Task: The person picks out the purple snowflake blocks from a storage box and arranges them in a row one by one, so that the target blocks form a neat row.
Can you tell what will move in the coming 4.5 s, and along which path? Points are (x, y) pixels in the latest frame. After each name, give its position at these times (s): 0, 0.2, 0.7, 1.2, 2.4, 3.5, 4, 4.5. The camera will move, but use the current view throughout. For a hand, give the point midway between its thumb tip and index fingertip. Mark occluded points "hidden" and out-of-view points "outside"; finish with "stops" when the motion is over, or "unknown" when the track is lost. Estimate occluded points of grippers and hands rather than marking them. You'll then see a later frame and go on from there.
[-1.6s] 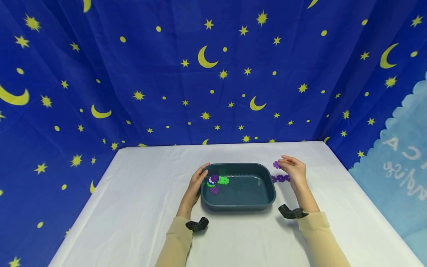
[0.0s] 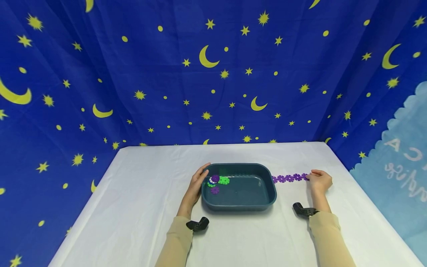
purple snowflake block: (215, 178) (215, 178) (215, 178) (215, 178) (215, 178) (213, 178) (214, 178) (222, 173)
right hand: (310, 174) (310, 174) (303, 167) (290, 161) (226, 168) (213, 179) (214, 178) (222, 174)

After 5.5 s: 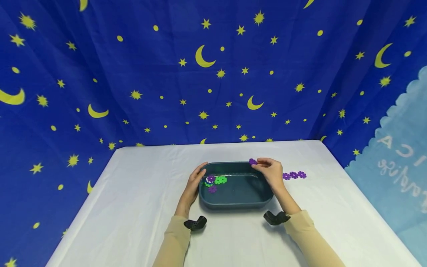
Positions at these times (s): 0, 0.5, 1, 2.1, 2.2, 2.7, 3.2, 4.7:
purple snowflake block: (253, 162) (282, 159) (302, 164) (308, 173) stops
right hand: (254, 163) (282, 160) (303, 165) (312, 174) (314, 174) (314, 170) (304, 165) (236, 158)

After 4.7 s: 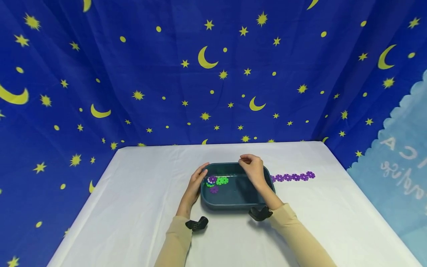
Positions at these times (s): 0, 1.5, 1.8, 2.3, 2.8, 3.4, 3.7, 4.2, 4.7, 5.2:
purple snowflake block: (212, 179) (212, 179) (211, 179) (211, 180) (212, 177) (217, 172) (223, 169) (240, 164) (262, 161) (282, 160)
right hand: (238, 159) (212, 178) (211, 180) (209, 180) (211, 177) (216, 173) (223, 170) (240, 163) (263, 161) (284, 160)

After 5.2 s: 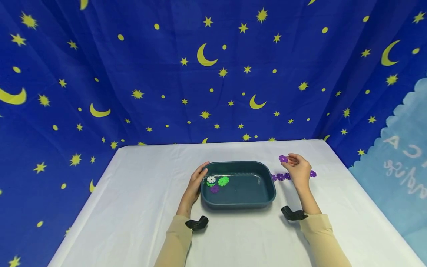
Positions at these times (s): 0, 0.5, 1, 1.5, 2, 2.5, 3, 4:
purple snowflake block: (283, 159) (307, 162) (321, 168) (320, 173) stops
right hand: (285, 159) (308, 161) (322, 168) (322, 173) (323, 174) (321, 170) (309, 163) (286, 158)

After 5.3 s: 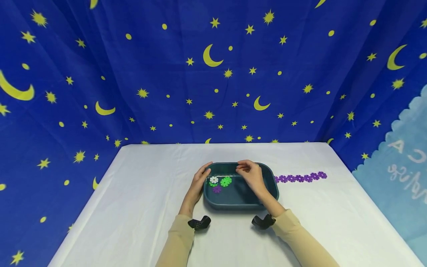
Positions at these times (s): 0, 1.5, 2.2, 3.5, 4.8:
purple snowflake block: (218, 190) (218, 190) (218, 189) (236, 170) (283, 160)
right hand: (236, 167) (216, 189) (214, 190) (236, 167) (284, 158)

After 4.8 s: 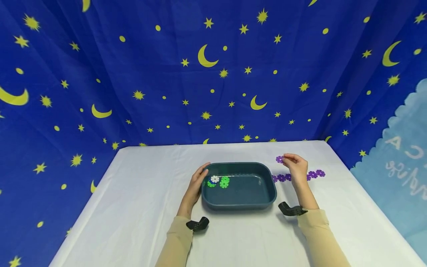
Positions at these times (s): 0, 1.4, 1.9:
purple snowflake block: (280, 159) (325, 170) (327, 171)
right hand: (282, 157) (328, 171) (332, 173)

